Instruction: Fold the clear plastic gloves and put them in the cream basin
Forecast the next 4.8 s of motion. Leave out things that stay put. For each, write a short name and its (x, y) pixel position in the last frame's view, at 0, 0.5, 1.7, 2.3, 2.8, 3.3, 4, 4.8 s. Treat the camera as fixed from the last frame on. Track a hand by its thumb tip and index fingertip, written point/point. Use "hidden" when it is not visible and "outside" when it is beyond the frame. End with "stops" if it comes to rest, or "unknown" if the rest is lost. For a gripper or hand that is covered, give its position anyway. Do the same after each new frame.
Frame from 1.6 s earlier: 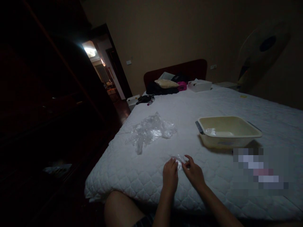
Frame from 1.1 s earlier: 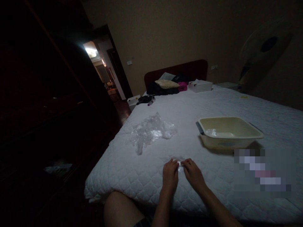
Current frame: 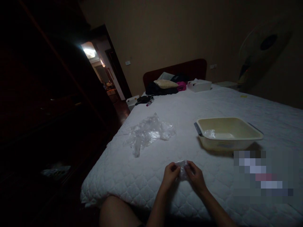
clear plastic glove: (182, 170) (189, 165) (208, 131) (209, 132) stops
clear plastic glove: (137, 147) (137, 147) (137, 147) (137, 147) (137, 147) (142, 159) (170, 171) (179, 183)
left hand: (182, 166)/(179, 170) (175, 160)/(176, 165) (176, 162)/(178, 164) (171, 161)/(174, 165) (139, 153)/(134, 151) (141, 156)/(143, 153) (158, 171)/(154, 171) (166, 172)/(162, 159)
right hand: (185, 166)/(184, 163) (192, 159)/(190, 160) (208, 132)/(210, 131) (201, 125)/(200, 126) (168, 170)/(164, 165) (168, 169)/(165, 165) (177, 157)/(174, 159) (179, 160)/(182, 164)

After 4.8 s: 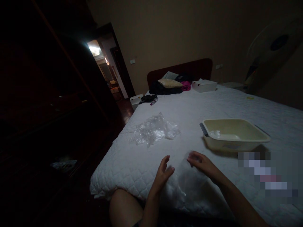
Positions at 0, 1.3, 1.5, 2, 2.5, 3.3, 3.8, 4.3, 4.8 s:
clear plastic glove: (186, 180) (188, 190) (194, 192) (191, 179) (190, 172) (185, 167) (186, 168) (187, 162) (187, 162)
left hand: (174, 169)/(169, 157) (171, 169)/(162, 154) (188, 183)/(190, 173) (176, 165)/(176, 169) (175, 166)/(173, 165) (168, 164)/(171, 158) (168, 164)/(171, 160) (164, 169)/(169, 165) (167, 170)/(170, 168)
right hand: (186, 158)/(189, 162) (195, 171)/(194, 171) (198, 178)/(197, 174) (196, 157)/(197, 157) (184, 144)/(184, 143) (181, 142)/(179, 141) (185, 147)/(185, 148) (175, 170)/(170, 169) (177, 174)/(173, 173)

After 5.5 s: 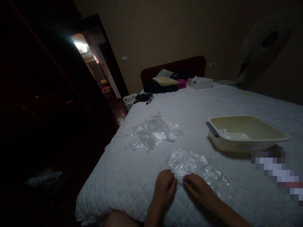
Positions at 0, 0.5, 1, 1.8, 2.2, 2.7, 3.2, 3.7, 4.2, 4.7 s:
clear plastic glove: (195, 168) (193, 169) (189, 172) (192, 171) (192, 170) (191, 169) (192, 169) (194, 170) (196, 173) (199, 173)
left hand: (174, 181)/(176, 177) (173, 176)/(176, 173) (173, 174)/(176, 170) (181, 189)/(187, 182) (184, 191)/(188, 185) (184, 192)/(188, 182) (181, 191)/(187, 183) (192, 191)/(197, 184) (197, 195)/(200, 191) (195, 193)/(200, 190)
right hand: (186, 183)/(184, 184) (185, 172)/(184, 168) (187, 168)/(186, 172) (202, 192)/(192, 184) (201, 190)/(196, 186) (196, 178)/(201, 180) (196, 181)/(192, 180) (218, 194)/(208, 185) (226, 196)/(218, 186) (278, 184)/(271, 174)

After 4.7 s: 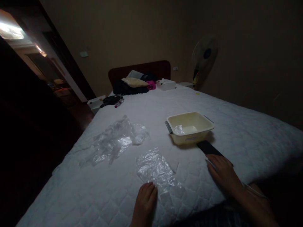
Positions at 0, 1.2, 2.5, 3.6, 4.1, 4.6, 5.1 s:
left hand: (153, 194)/(157, 189) (155, 194)/(157, 190) (158, 194)/(157, 193) (165, 196)/(166, 189) stops
right hand: (209, 164)/(205, 157) (168, 188)/(159, 187) (162, 180)/(158, 181) (178, 182)/(172, 182) (179, 188)/(171, 187) (170, 180)/(170, 177) (167, 179)/(167, 180)

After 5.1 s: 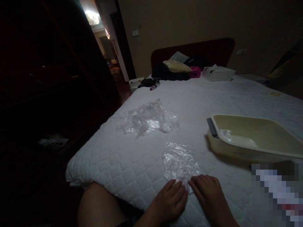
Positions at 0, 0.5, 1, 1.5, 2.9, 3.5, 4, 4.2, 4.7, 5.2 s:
left hand: (183, 199)/(187, 194) (184, 199)/(188, 193) (184, 198)/(188, 193) (184, 198)/(188, 193) (164, 181)/(169, 175) (158, 150)/(161, 153) (160, 152)/(162, 152) stops
right hand: (193, 184)/(191, 184) (214, 180)/(210, 175) (211, 196)/(208, 184) (217, 195)/(210, 186) (197, 175)/(192, 168) (194, 155)/(194, 156) (192, 156)/(191, 157) (192, 157)/(191, 156) (193, 158)/(192, 158) (200, 154)/(195, 151)

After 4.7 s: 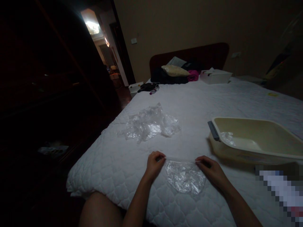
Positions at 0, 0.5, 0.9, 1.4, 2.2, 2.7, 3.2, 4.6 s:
clear plastic glove: (185, 175) (185, 175) (184, 174) (184, 173) (184, 174) (183, 175) (182, 176) (182, 184)
left hand: (163, 158)/(165, 158) (163, 159)/(165, 158) (163, 159)/(165, 158) (162, 165)/(166, 160) (164, 169)/(168, 166) (167, 166)/(167, 168) (167, 168)/(163, 168) (165, 173)/(169, 174)
right hand: (197, 163)/(196, 162) (203, 158)/(199, 155) (177, 188)/(172, 171) (177, 190)/(173, 171) (202, 168)/(202, 166) (198, 169)/(199, 173) (198, 172)/(198, 173) (204, 175)/(200, 163)

